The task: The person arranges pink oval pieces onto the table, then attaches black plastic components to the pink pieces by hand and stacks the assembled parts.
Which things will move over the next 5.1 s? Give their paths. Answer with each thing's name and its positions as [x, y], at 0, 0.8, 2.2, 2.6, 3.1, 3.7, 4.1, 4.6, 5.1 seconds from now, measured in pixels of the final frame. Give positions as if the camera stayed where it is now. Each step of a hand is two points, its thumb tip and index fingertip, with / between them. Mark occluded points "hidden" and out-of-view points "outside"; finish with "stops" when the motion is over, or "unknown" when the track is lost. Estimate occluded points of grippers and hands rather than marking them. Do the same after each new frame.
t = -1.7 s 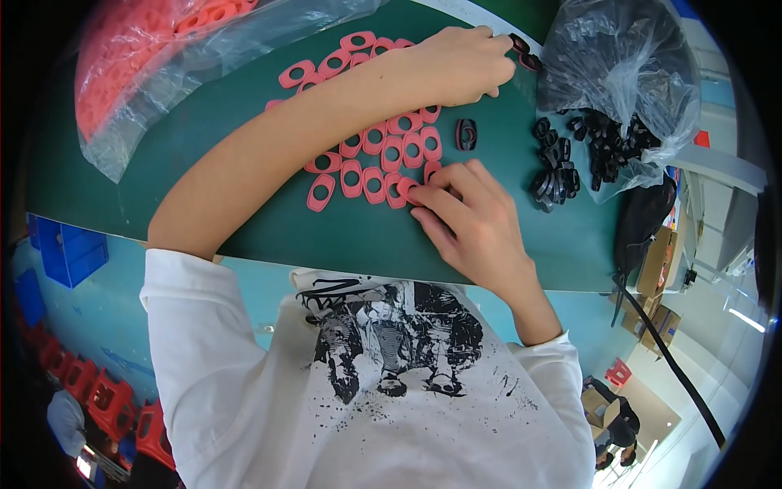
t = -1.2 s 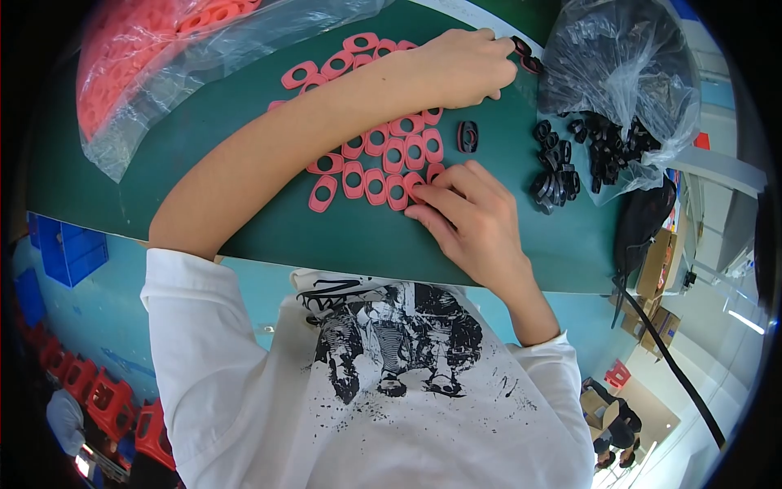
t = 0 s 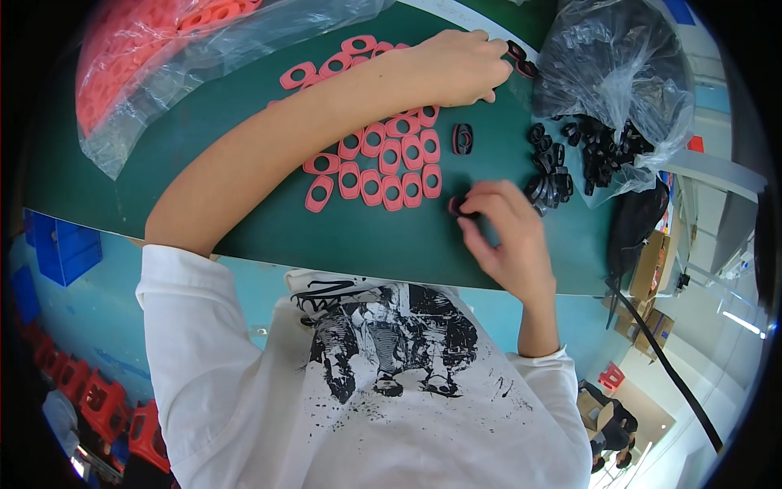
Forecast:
black and pink assembled piece: [462, 138] [490, 83] [496, 72] stops
black and pink assembled piece: [462, 207] [514, 108] [510, 87] [519, 49] [513, 44] [512, 44] hidden hidden hidden
black and pink assembled piece: [527, 68] [527, 68] [527, 68] [528, 69] [530, 71] [531, 72] [519, 41] [519, 39] hidden
left hand: [483, 95]/[490, 72] [482, 95]/[505, 64] [467, 50]/[470, 40] [465, 51]/[474, 32] [459, 45]/[468, 32] [447, 37]/[469, 26] [448, 41]/[476, 31] [459, 36]/[473, 29] [488, 89]/[504, 74]
right hand: [469, 222]/[471, 203] [511, 124]/[522, 115] [518, 100]/[518, 94] [524, 57]/[528, 52] [520, 53]/[525, 44] [536, 76]/[538, 62] [521, 50]/[525, 42] [520, 49]/[526, 37] [539, 189]/[562, 153]

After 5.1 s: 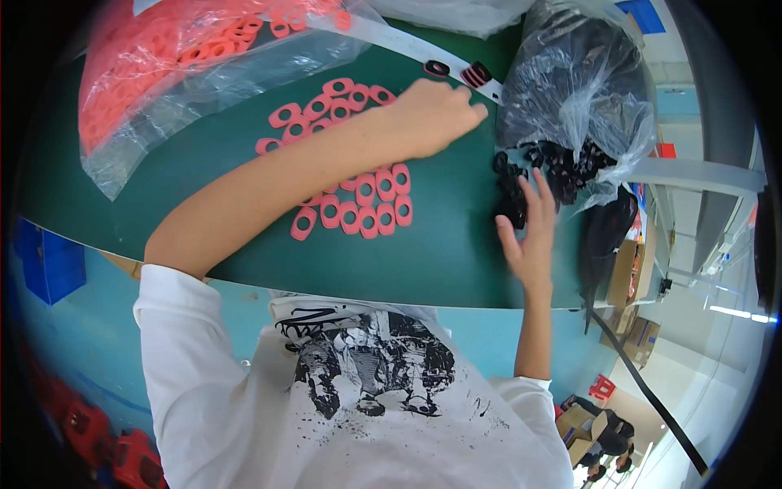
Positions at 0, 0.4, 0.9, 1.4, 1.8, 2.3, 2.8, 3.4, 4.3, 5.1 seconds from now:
black oval plastic component: hidden hidden [474, 222] [414, 259] [366, 226] [365, 207] [366, 204] [364, 204] [377, 240] [377, 246]
black oval plastic component: hidden hidden hidden [445, 195] [435, 197] [430, 199] [427, 200] [421, 196] [426, 185] [418, 167]
left hand: [452, 123]/[467, 107] [472, 204]/[503, 174] [445, 238]/[459, 225] [389, 268]/[417, 242] [354, 245]/[373, 216] [356, 220]/[375, 193] [369, 219]/[370, 190] [360, 222]/[360, 188] [368, 257]/[374, 228] [367, 264]/[393, 233]
right hand: [504, 212]/[523, 176] [474, 216]/[491, 182] [497, 204]/[507, 190] [457, 196]/[455, 184] [441, 208]/[446, 187] [432, 213]/[439, 192] [428, 214]/[434, 193] [426, 213]/[432, 191] [428, 210]/[434, 181] [418, 183]/[420, 154]

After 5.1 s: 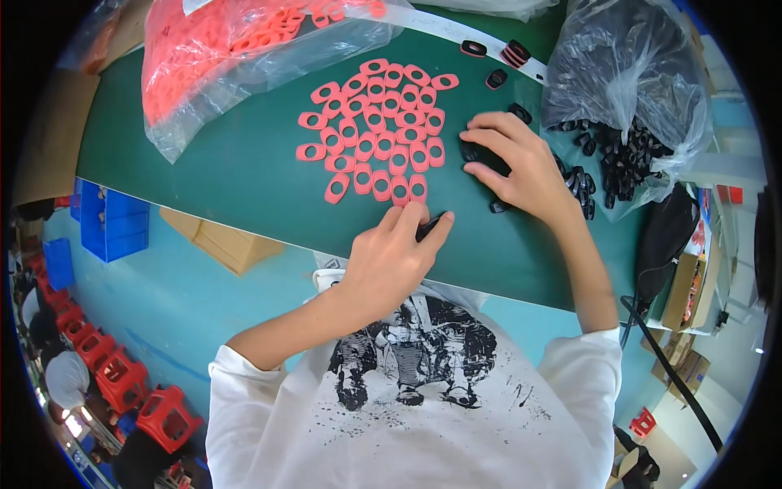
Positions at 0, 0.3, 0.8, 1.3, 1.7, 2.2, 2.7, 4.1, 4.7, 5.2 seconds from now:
black oval plastic component: [429, 226] [429, 227] [446, 230] [463, 233] [477, 236] [475, 234] [471, 235] hidden hidden [513, 133]
black oval plastic component: [470, 149] [443, 142] [436, 150] [499, 126] [482, 117] stops
black oval plastic component: [500, 205] [500, 205] [500, 205] [500, 205] [497, 213] [454, 122] [443, 127] [464, 186] [496, 167] [524, 150]
left hand: [418, 246]/[445, 213] [422, 247]/[451, 217] [431, 246]/[450, 211] [455, 252]/[467, 223] [479, 259]/[475, 234] [475, 247]/[471, 237] [473, 249]/[478, 240] [479, 266]/[487, 242] [496, 176]/[511, 160] [519, 206]/[531, 190]
right hand: [471, 165]/[471, 135] [453, 169]/[455, 145] [448, 177]/[451, 161] [508, 144]/[511, 131] [503, 225]/[494, 201] [470, 130]/[458, 111] [460, 121]/[448, 117] [481, 188]/[498, 188] [554, 193]/[571, 166] [540, 205]/[550, 191]

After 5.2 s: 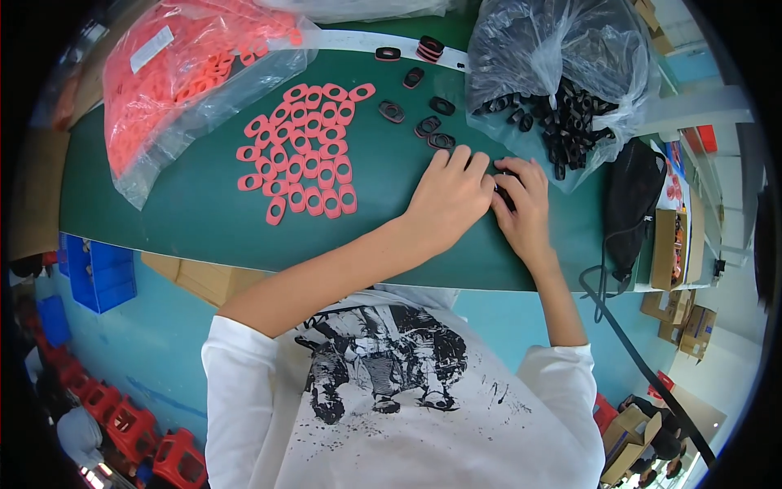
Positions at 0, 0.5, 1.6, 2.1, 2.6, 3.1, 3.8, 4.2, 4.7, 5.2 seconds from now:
black oval plastic component: hidden [453, 178] [422, 192] [371, 198] [380, 210] [375, 214] [368, 213] [360, 211] [369, 208] [389, 210]
black oval plastic component: hidden hidden [399, 256] [370, 259] [367, 266] [358, 257] [322, 251] [327, 205] [347, 193] hidden
left hand: [464, 198]/[473, 179] [421, 258]/[433, 241] [395, 271]/[394, 250] [372, 273]/[363, 251] [371, 280]/[362, 243] [358, 273]/[357, 238] [326, 256]/[317, 245] [330, 229]/[324, 216] [345, 228]/[343, 214] [370, 259]/[364, 247]
right hand: [486, 193]/[493, 177] [452, 205]/[450, 187] [441, 203]/[418, 185] [401, 210]/[369, 202] [400, 216]/[383, 204] [391, 226]/[378, 207] [373, 228]/[368, 207] [370, 228]/[364, 204] [383, 223]/[376, 199] [391, 221]/[384, 199]

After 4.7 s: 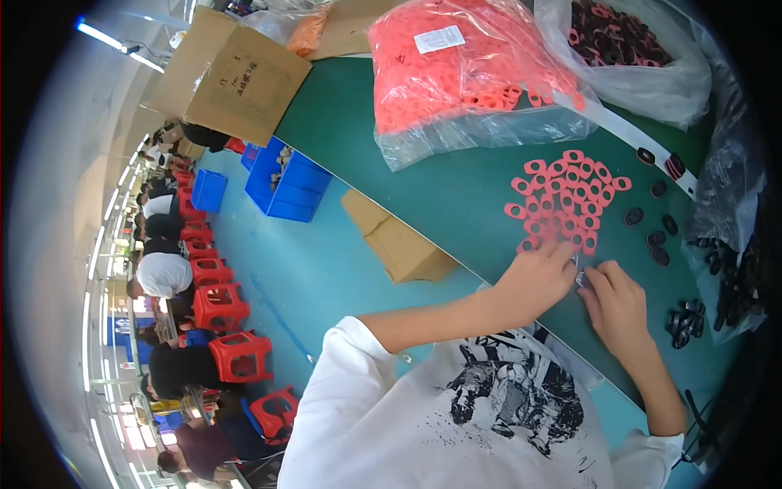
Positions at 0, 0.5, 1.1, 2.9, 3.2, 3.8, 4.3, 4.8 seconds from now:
black oval plastic component: [634, 216] [634, 216] [634, 216] hidden [642, 234] hidden hidden hidden
black oval plastic component: [583, 280] [595, 289] [602, 292] hidden hidden hidden hidden hidden
left hand: [559, 286]/[563, 273] [560, 319]/[562, 308] [564, 323]/[566, 312] [630, 223]/[639, 220] [630, 224]/[633, 220] [617, 207]/[624, 199] [632, 221]/[639, 217] [629, 161]/[642, 156]
right hand: [586, 298]/[592, 277] [592, 299]/[597, 280] [600, 299]/[606, 277] [643, 266]/[653, 261] [654, 262]/[665, 257] [635, 257]/[643, 247] [649, 276]/[654, 259] [649, 254]/[637, 231]

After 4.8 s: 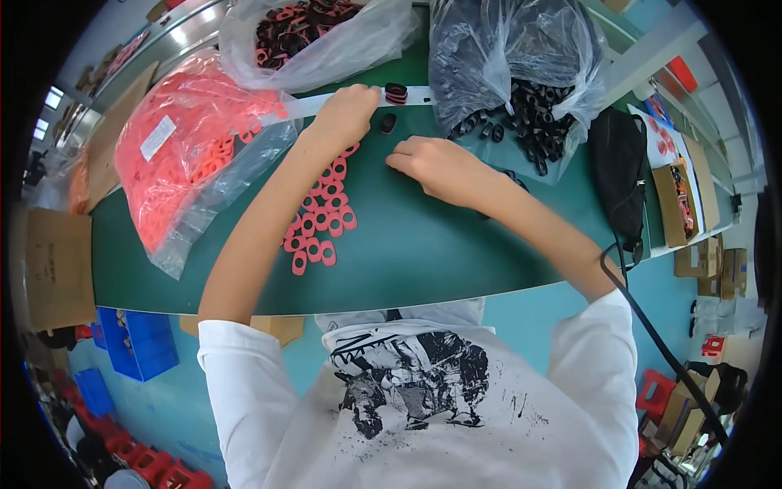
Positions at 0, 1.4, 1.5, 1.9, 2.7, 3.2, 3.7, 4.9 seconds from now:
stack of assembled pieces: [396, 93] [390, 35] outside outside hidden hidden hidden hidden
clear bag of assembled pieces: [315, 37] [315, 37] [315, 37] [315, 37] [326, 28] [335, 9] [324, 66] [324, 66]
left hand: [358, 116]/[368, 102] [362, 79]/[383, 60] [325, 18]/[344, 6] outside [240, 56]/[243, 39] [224, 53]/[221, 52] [409, 211]/[415, 171] [425, 217]/[429, 197]
right hand: [422, 174]/[396, 166] [380, 52]/[376, 33] outside outside [436, 36]/[426, 20] outside [504, 137]/[508, 106] [454, 218]/[448, 181]

